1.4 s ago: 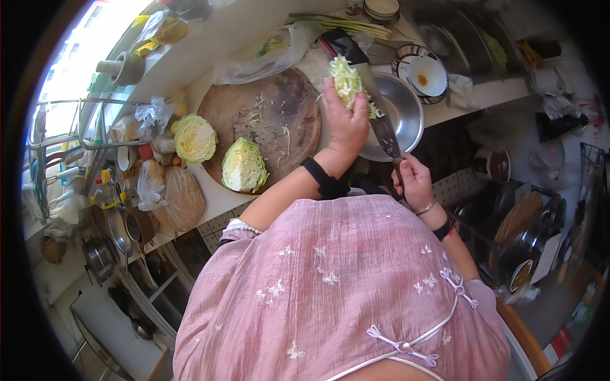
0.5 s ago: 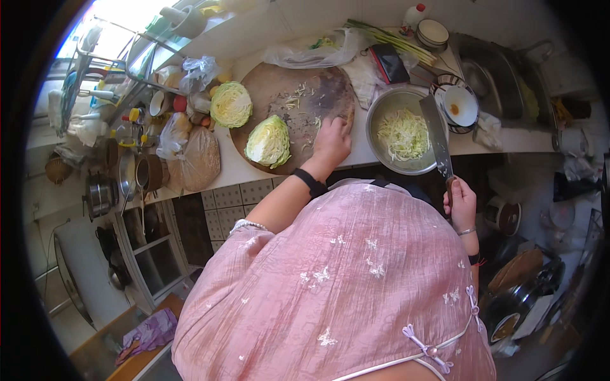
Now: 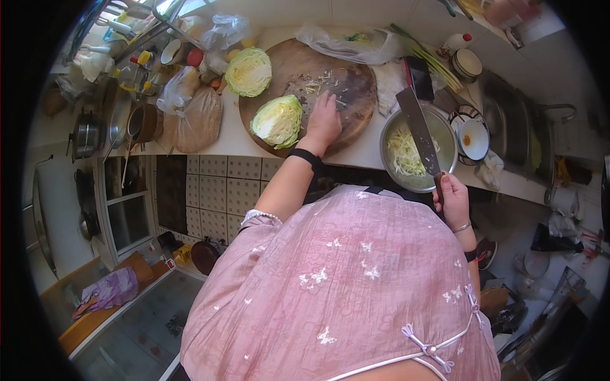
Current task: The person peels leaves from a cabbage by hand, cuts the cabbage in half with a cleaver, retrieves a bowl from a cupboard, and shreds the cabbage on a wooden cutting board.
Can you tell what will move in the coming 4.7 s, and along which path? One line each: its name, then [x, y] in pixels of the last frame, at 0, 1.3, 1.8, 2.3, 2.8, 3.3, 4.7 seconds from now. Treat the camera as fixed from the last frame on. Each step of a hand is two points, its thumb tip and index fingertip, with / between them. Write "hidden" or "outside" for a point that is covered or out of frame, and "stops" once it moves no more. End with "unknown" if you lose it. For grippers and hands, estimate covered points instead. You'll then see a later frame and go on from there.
cleaver: [419, 133] [345, 139] [315, 119] [309, 96] [341, 99] [348, 111] [329, 121]
cabbage wedge: [277, 122] [289, 116] [218, 90] [258, 104] [317, 102] [313, 104] [310, 118]
left hand: [339, 112]/[336, 97] [287, 120]/[274, 97] [195, 94]/[220, 80] [244, 104]/[258, 95] [314, 104]/[299, 93] [289, 116]/[312, 105] [302, 135]/[321, 128]
right hand: [444, 175]/[433, 173] [370, 174]/[364, 175] [340, 143]/[337, 152] [327, 121]/[321, 128] [350, 135]/[343, 140] [355, 150]/[348, 153] [345, 156]/[348, 157]

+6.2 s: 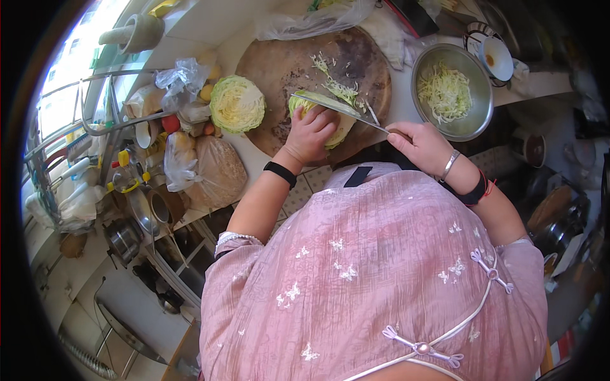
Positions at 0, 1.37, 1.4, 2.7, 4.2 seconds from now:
cleaver: [339, 110] [334, 70] [334, 68] [360, 50] [345, 104]
cabbage wedge: [322, 117] [319, 117] [319, 117] [301, 113] [320, 118]
left hand: [326, 137]/[337, 121] [330, 146]/[334, 118] [331, 147]/[334, 119] [358, 116]/[361, 115] [331, 145]/[337, 123]
right hand: [389, 135]/[390, 133] [382, 94]/[383, 97] [383, 94]/[384, 97] [412, 95]/[407, 90] [387, 130]/[388, 126]

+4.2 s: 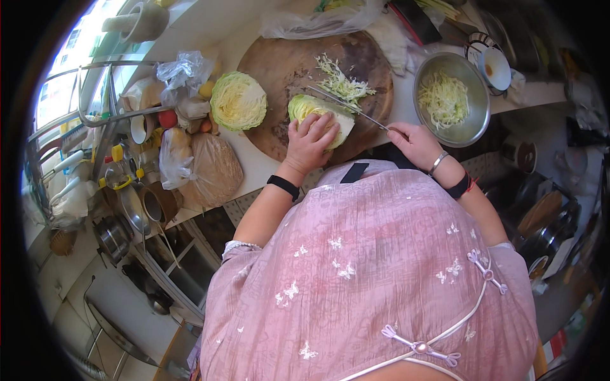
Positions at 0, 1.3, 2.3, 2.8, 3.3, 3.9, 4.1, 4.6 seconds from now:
cleaver: [348, 107] [347, 113] [323, 105] [328, 108] [331, 99] [342, 119] [341, 120] [327, 113]
right hand: [389, 135]/[389, 130] [395, 139]/[394, 133] [368, 129]/[368, 126] [366, 130]/[366, 126] [378, 127]/[378, 122] [391, 146]/[391, 140] [389, 145]/[389, 139] [369, 136]/[369, 129]

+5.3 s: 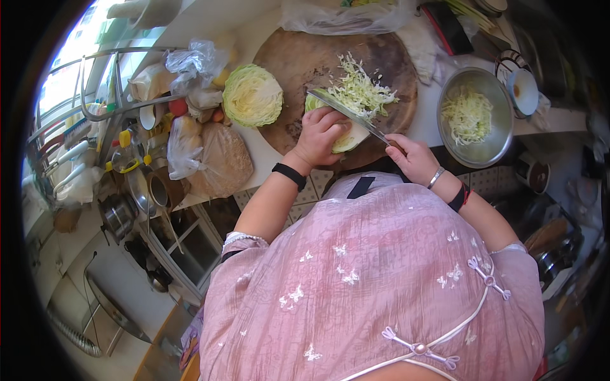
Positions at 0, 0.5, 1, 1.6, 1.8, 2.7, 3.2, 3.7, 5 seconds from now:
cleaver: [348, 115] [332, 101] [355, 106] [368, 128] [345, 113] [330, 105] [349, 95] [361, 124] [366, 92]
cabbage wedge: [336, 120] [336, 118] [338, 118] [337, 119] [338, 119] [335, 119] [336, 119] [334, 121] [328, 110]
left hand: [342, 150]/[348, 126] [341, 149]/[347, 125] [342, 149]/[347, 126] [342, 147]/[347, 126] [344, 147]/[348, 126] [340, 151]/[345, 125] [339, 149]/[342, 124] [341, 149]/[344, 126] [341, 145]/[327, 108]
right hand: [385, 147]/[386, 137] [371, 130]/[372, 125] [403, 145]/[403, 136] [407, 162]/[408, 154] [388, 147]/[389, 140] [371, 137]/[373, 130] [387, 123]/[389, 121] [405, 164]/[407, 156] [404, 132]/[405, 125]

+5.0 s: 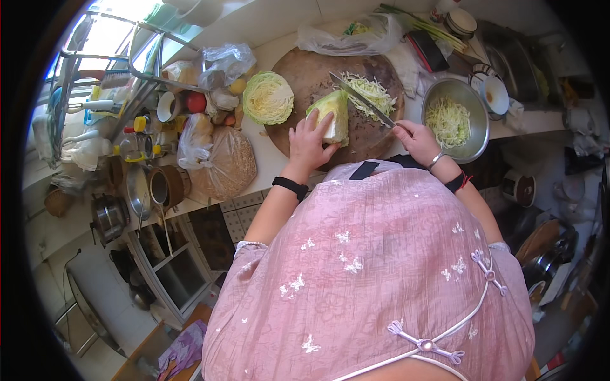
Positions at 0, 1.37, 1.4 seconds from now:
cleaver: [362, 99] [334, 91] [335, 89]
cabbage wedge: [330, 116] [339, 102] [340, 102]
left hand: [340, 148]/[329, 114] [350, 123]/[333, 98] [350, 124]/[332, 99]
right hand: [394, 130]/[395, 128] [360, 124]/[365, 121] [360, 121]/[364, 118]

